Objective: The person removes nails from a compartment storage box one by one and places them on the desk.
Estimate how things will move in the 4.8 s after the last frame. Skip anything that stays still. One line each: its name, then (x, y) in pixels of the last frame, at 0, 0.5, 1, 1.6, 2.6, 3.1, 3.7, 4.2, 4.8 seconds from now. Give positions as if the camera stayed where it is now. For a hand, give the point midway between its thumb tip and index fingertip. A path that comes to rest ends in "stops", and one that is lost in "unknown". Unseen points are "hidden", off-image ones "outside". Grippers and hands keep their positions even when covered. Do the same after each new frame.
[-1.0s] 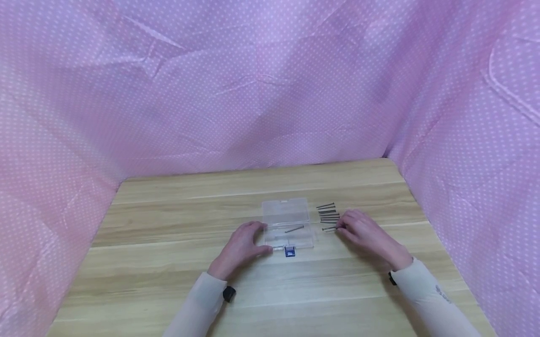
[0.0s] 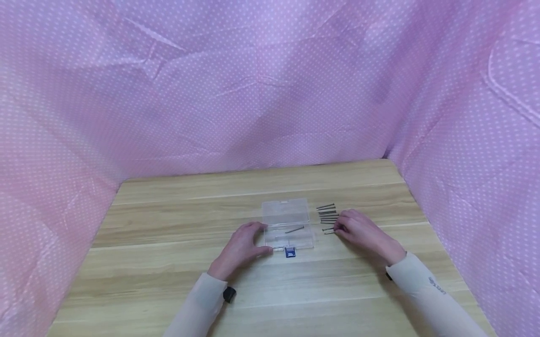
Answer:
right hand: (336, 233) (336, 232) (335, 226) (324, 224) (302, 229) (295, 232) stops

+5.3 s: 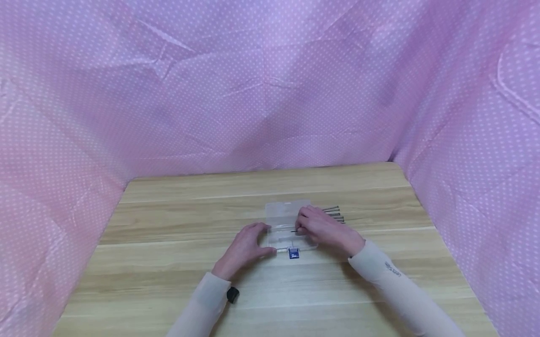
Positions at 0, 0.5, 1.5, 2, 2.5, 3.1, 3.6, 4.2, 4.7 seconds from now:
dark metal nail: (299, 231) (301, 223) (321, 215) (329, 208) (329, 203) stops
right hand: (296, 232) (300, 226) (320, 218) (328, 211) (327, 204) (325, 205) (326, 206) (327, 198) (320, 205)

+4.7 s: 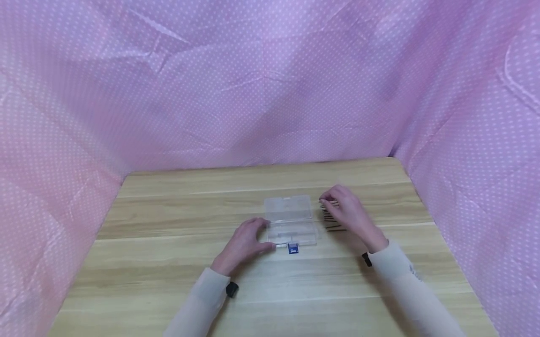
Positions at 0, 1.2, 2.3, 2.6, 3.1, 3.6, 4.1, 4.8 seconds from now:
right hand: (321, 202) (293, 226) (284, 232) (283, 232) (286, 231) (287, 231) (287, 232) (290, 223)

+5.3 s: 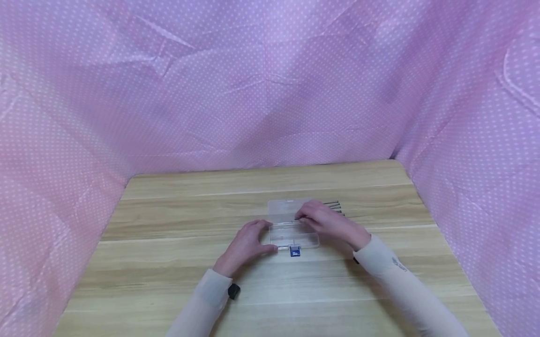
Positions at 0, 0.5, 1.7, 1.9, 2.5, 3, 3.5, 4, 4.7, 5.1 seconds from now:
dark metal nail: (302, 219) (308, 217) (324, 202) (326, 199) (329, 196) (329, 197) stops
right hand: (298, 222) (305, 220) (323, 205) (324, 202) (327, 197) stops

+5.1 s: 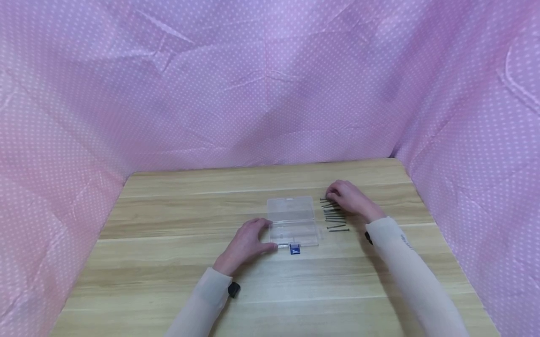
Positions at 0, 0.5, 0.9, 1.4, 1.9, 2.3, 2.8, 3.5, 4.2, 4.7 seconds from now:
right hand: (326, 196) (328, 194) (319, 202) (301, 218) (285, 234) (280, 241) (277, 245) (277, 245) (279, 246) (282, 246)

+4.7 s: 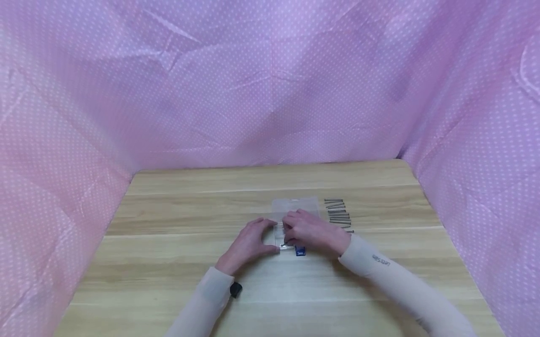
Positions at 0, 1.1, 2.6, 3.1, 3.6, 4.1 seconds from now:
left hand: (276, 239) (281, 239) (284, 243) stops
right hand: (285, 246) (291, 244) (306, 240) stops

